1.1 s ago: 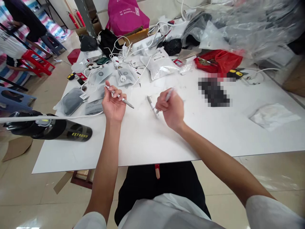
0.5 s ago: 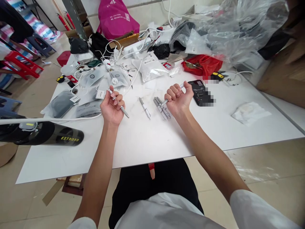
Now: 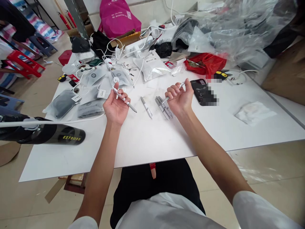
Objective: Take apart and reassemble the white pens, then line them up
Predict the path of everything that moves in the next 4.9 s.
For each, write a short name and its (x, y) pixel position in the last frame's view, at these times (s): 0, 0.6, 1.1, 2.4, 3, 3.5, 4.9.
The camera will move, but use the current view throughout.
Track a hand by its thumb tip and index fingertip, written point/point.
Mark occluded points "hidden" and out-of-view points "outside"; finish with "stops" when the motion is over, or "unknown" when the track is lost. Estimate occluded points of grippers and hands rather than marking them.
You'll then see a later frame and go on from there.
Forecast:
white pen with grey grip: (124, 100) (124, 100) (137, 101) (129, 112) (155, 125) hidden (141, 95)
white pen with grey grip: (173, 93) (174, 91) (173, 92) (142, 110) stops
left hand: (113, 90)/(118, 84) (113, 87)/(119, 85) (144, 99)/(147, 98) (140, 111)/(141, 108) (162, 123)/(156, 127) (176, 116)/(172, 120) (141, 96)/(145, 94)
right hand: (188, 73)/(182, 87) (187, 72)/(181, 85) (190, 71)/(181, 84) (145, 117)/(141, 112) (162, 106)/(164, 102) (167, 109)/(164, 100) (145, 94)/(143, 107)

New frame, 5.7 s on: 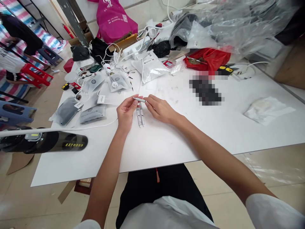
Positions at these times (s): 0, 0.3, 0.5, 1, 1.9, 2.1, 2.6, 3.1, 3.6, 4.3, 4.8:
white pen with grey grip: (142, 101) (143, 103) (141, 104) (136, 102) (134, 100) (131, 99) (141, 103) (142, 103) (142, 104) (139, 102) (138, 102)
left hand: (138, 101)/(136, 96) (140, 102)/(137, 98) (137, 99)/(134, 103) (129, 96)/(129, 100) (130, 97)/(128, 99) (124, 95)/(124, 99) (144, 104)/(140, 100) (147, 104)/(143, 103) (146, 104)/(143, 103) (142, 103)/(140, 101) (141, 102)/(140, 100)
right hand: (146, 104)/(142, 104) (144, 107)/(145, 105) (143, 106)/(143, 106) (145, 105)/(146, 101) (148, 102)/(146, 101) (150, 100)/(147, 100) (146, 106)/(143, 102) (146, 107)/(145, 103) stops

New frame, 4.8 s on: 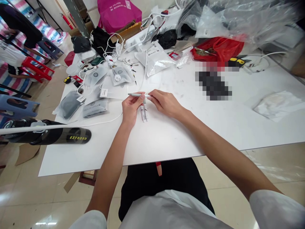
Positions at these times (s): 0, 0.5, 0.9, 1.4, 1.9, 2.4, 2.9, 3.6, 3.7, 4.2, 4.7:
white pen with grey grip: (142, 95) (143, 94) (144, 94) (145, 94) (144, 94) (149, 87) (179, 81) (177, 80) (177, 80) (180, 82) (181, 81)
left hand: (145, 95)/(144, 93) (142, 93)/(141, 92) (135, 89)/(136, 89) (134, 89)/(136, 86) (132, 89)/(134, 90) (134, 90)/(136, 90) (138, 91)/(141, 93) (138, 91)/(141, 94) stops
right hand: (149, 99)/(148, 98) (149, 98)/(151, 100) (149, 96)/(150, 99) (152, 89)/(152, 101) (149, 91)/(151, 101) (157, 82)/(160, 89) (195, 55)/(182, 76) (195, 57)/(177, 71) (196, 54)/(178, 70) (201, 52)/(182, 72) (199, 52)/(185, 71)

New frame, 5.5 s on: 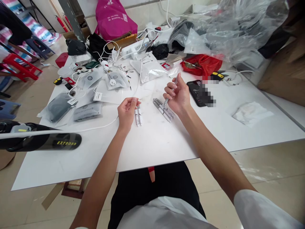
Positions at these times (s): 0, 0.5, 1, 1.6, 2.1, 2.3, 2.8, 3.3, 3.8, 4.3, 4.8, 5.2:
white pen with grey grip: (171, 92) (175, 94) (161, 105) (148, 116) stops
white pen with grey grip: (162, 111) (162, 111) (162, 111) (161, 108) (161, 106) (157, 97) (140, 102) (140, 101) (139, 100) (137, 101) (126, 97) (125, 96)
white pen with grey grip: (163, 109) (163, 109) (163, 109) (156, 106) (161, 105) stops
white pen with grey grip: (165, 108) (165, 108) (165, 108) (157, 105) (162, 104) (164, 104) (170, 103) stops
left hand: (136, 97)/(138, 100) (136, 97)/(137, 100) (142, 105)/(143, 99) (144, 110)/(147, 104) (146, 112)/(149, 106) (144, 107)/(145, 100) (135, 98)/(136, 97) (140, 101)/(134, 94) (137, 100)/(136, 97) (133, 97)/(130, 101) (121, 93)/(120, 99) (118, 92)/(119, 98)
right hand: (184, 66)/(174, 82) (189, 68)/(179, 86) unknown

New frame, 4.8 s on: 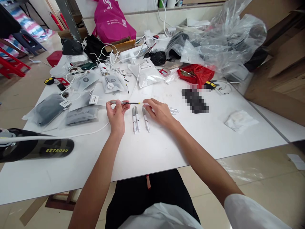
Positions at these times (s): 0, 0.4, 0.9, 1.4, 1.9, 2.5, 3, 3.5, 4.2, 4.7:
white pen with grey grip: (125, 102) (125, 101) (126, 103) (140, 107) (140, 106) (140, 106) (140, 105) (142, 103) (175, 101) (176, 101)
left hand: (120, 98)/(118, 103) (118, 97)/(117, 102) (119, 97)/(118, 102) (139, 106)/(138, 105) (139, 106)/(138, 104) (138, 105)/(136, 103) (136, 105)/(135, 102) (129, 101)/(133, 101) (131, 102)/(134, 103) (135, 104)/(136, 105)
right hand: (145, 106)/(143, 104) (147, 104)/(145, 105) (146, 105)/(144, 105) (142, 110)/(143, 108) (142, 109)/(142, 109) (142, 109)/(143, 110) (142, 108)/(144, 110) (144, 104)/(145, 104) (185, 83)/(182, 96) (190, 82)/(184, 96)

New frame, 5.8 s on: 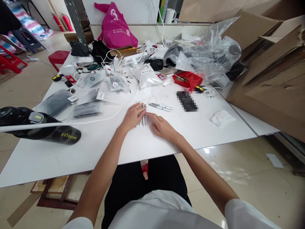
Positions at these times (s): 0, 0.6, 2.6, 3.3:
crumpled white tissue: (222, 118) (224, 119) (154, 146) (227, 115)
left hand: (146, 113)/(148, 108) (143, 108)/(145, 104) (138, 145)/(140, 144) (166, 109)/(170, 108)
right hand: (154, 125)/(145, 114) (230, 126)/(226, 122) (172, 142)/(169, 140) (229, 119)/(227, 118)

